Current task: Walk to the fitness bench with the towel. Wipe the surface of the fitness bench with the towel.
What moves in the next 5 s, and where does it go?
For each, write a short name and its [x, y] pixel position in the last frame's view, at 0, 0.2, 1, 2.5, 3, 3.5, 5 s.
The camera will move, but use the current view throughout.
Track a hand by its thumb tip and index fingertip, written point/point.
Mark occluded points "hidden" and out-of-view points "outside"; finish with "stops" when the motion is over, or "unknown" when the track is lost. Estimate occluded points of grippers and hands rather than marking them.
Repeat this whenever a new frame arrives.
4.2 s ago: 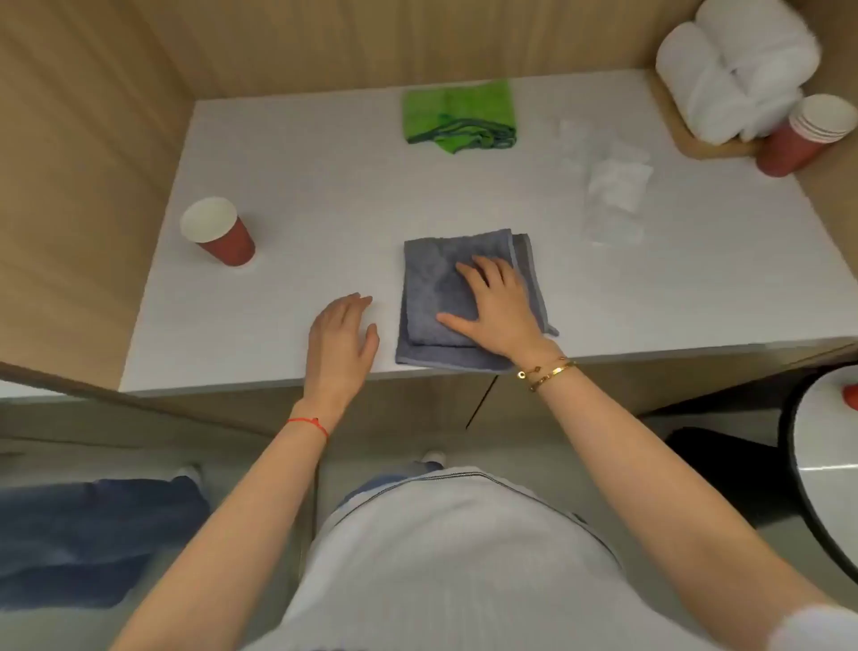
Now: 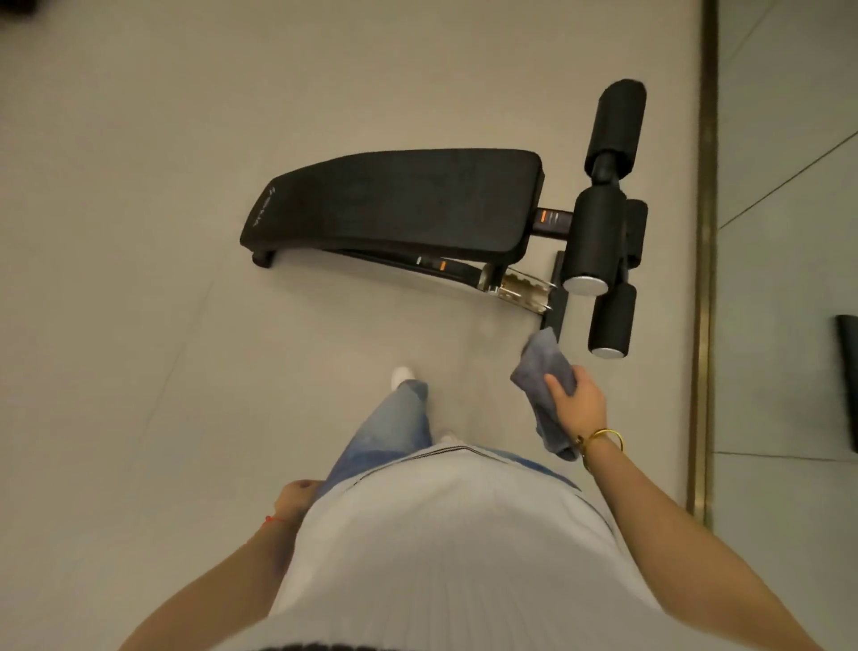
gray towel: [547, 387] [516, 302] [512, 170] [521, 161] [533, 164] [532, 161] [470, 162]
right hand: [546, 379]/[557, 381] [515, 299]/[529, 294] [503, 178]/[510, 160] [510, 167]/[531, 150] [525, 169]/[548, 161] [521, 164]/[549, 157] [454, 168]/[464, 151]

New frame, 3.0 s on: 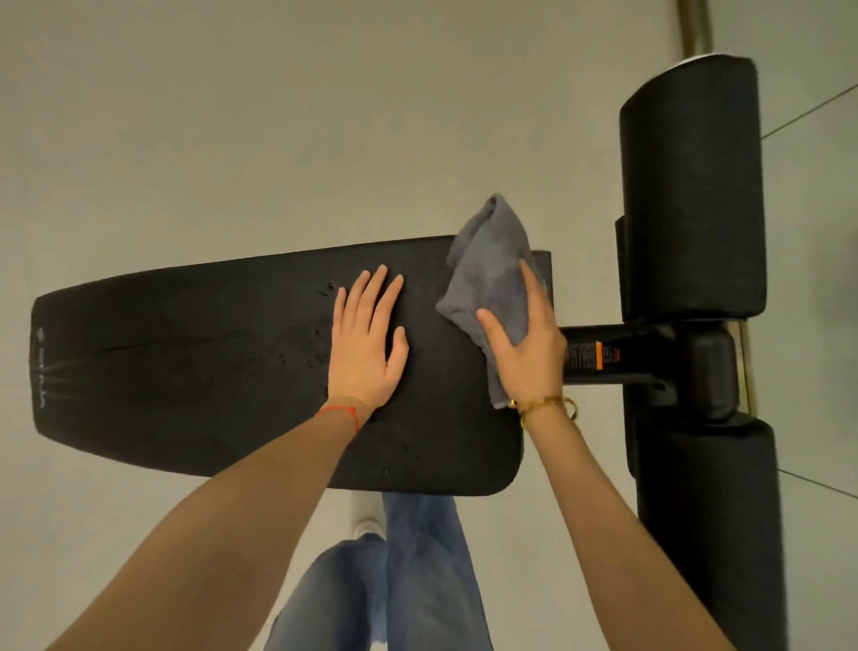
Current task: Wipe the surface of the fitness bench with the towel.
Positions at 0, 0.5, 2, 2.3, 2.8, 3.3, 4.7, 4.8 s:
gray towel: [492, 285] [488, 283] [357, 293] [356, 395] [324, 264] [367, 249] [353, 360] [342, 306]
left hand: [397, 325]/[395, 278] [397, 325]/[395, 278] [263, 348]/[253, 304] [264, 348]/[253, 305] [253, 323]/[229, 285] [252, 312]/[220, 274] [242, 388]/[225, 350] [241, 394]/[226, 356]
right hand: [480, 309]/[520, 264] [469, 306]/[519, 256] [327, 312]/[335, 262] [330, 430]/[332, 373] [284, 282]/[305, 236] [316, 252]/[356, 231] [317, 385]/[330, 328] [304, 326]/[321, 272]

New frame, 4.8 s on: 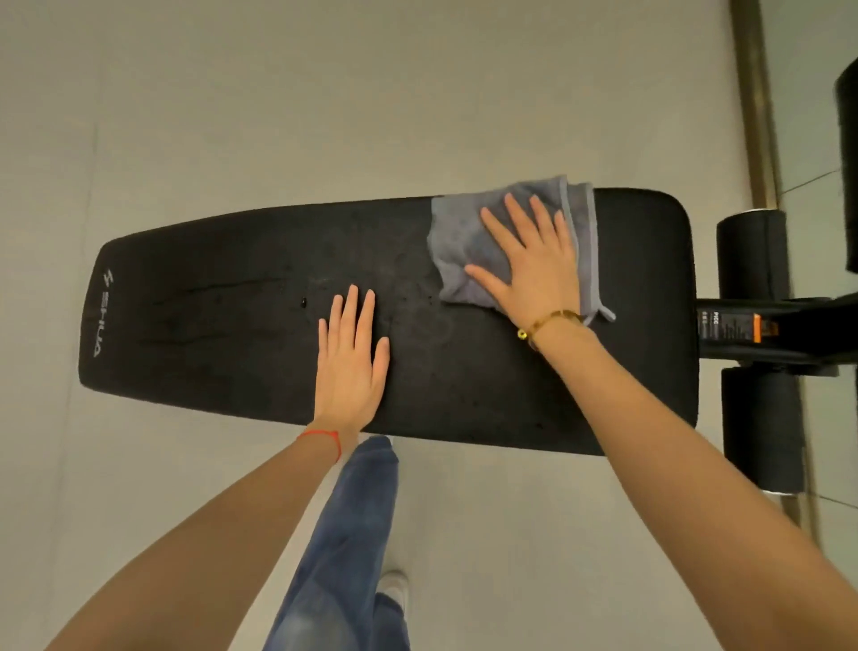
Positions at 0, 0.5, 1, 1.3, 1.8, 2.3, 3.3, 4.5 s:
gray towel: [513, 248] [579, 323] [541, 331] [548, 229] [591, 222] [532, 263] [428, 366] [416, 374]
left hand: [380, 337]/[366, 296] [384, 335]/[367, 294] [403, 308]/[392, 264] [409, 303]/[399, 260] [410, 303]/[400, 260] [383, 316]/[377, 271] [343, 318]/[340, 276] [340, 319]/[334, 276]
right hand: [473, 264]/[491, 214] [539, 337]/[558, 283] [511, 360]/[517, 298] [509, 251]/[530, 198] [546, 233]/[571, 183] [488, 274]/[511, 226] [400, 385]/[402, 329] [391, 387]/[396, 332]

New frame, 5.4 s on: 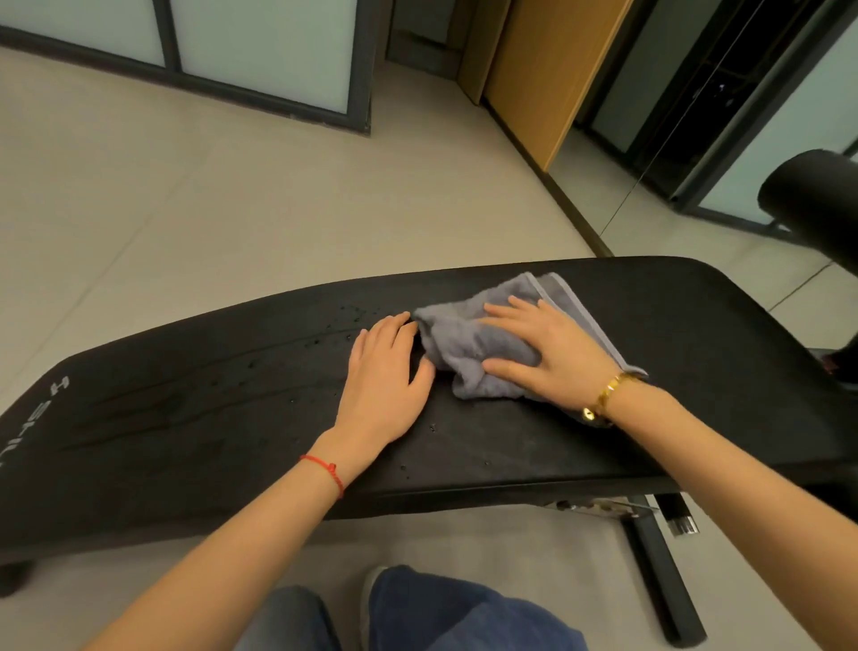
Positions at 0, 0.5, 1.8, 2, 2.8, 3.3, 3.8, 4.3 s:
gray towel: [509, 338] [502, 332] [519, 346] [488, 295] [501, 393] [503, 397] [489, 387] [500, 351]
left hand: [428, 352]/[421, 317] [385, 369]/[374, 332] stops
right hand: [485, 359]/[479, 309] [470, 348]/[467, 302] [492, 362]/[485, 317] [455, 308]/[466, 273] [480, 428]/[455, 369] [478, 438]/[454, 373] [460, 420]/[443, 358] [471, 375]/[466, 317]

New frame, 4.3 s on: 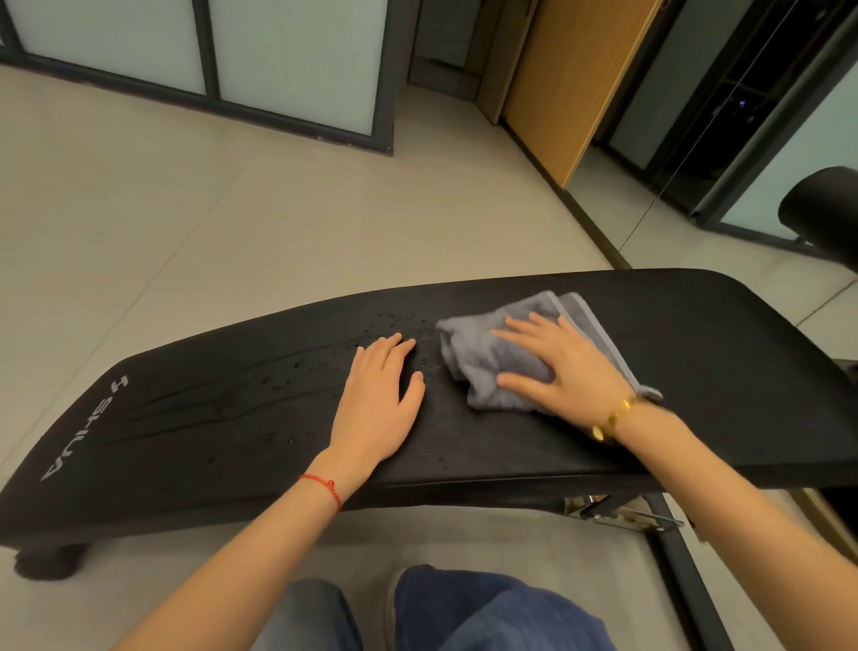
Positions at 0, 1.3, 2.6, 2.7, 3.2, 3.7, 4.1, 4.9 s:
gray towel: [530, 353] [473, 387] [428, 304] [422, 323] [438, 318] [465, 324] [482, 374] [433, 328]
left hand: [418, 369]/[410, 334] [344, 391]/[340, 355] stops
right hand: [503, 375]/[497, 322] [447, 410]/[433, 364] [399, 309]/[407, 282] [395, 337]/[396, 302] [407, 332]/[414, 298] [433, 335]/[439, 300] [453, 394]/[443, 345] [403, 344]/[402, 306]

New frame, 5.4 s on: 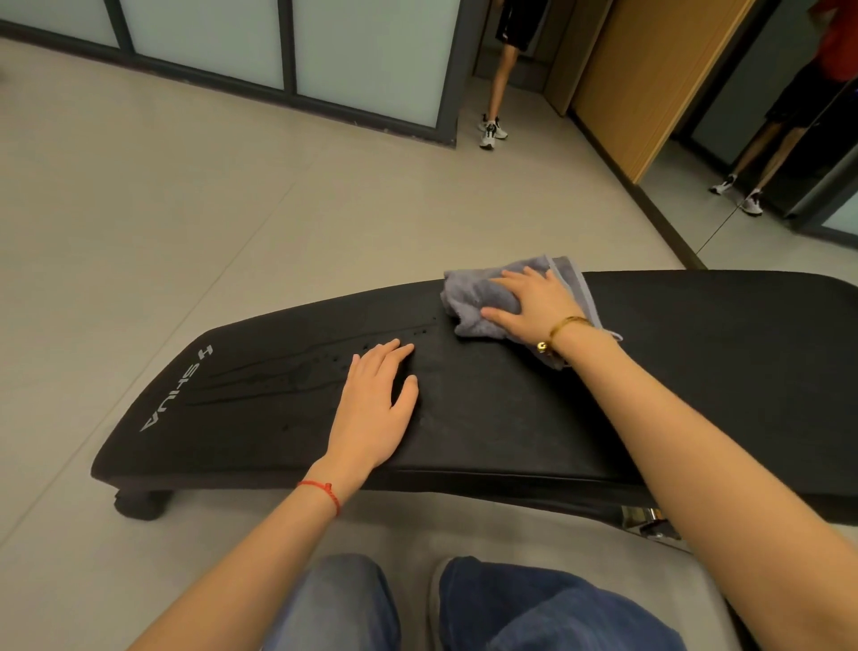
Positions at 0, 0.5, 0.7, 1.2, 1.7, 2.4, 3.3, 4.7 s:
gray towel: [516, 302] [498, 311] [459, 309] [469, 296] [472, 305] [477, 314] [501, 344] [448, 365]
left hand: [412, 374]/[409, 340] [359, 373]/[355, 344] [355, 376]/[351, 348] stops
right hand: [484, 309]/[491, 279] [466, 321]/[471, 289] [431, 324]/[436, 292] [436, 302]/[445, 276] [438, 315]/[446, 288] [443, 327]/[447, 295] [475, 359]/[471, 316] [419, 387]/[414, 344]

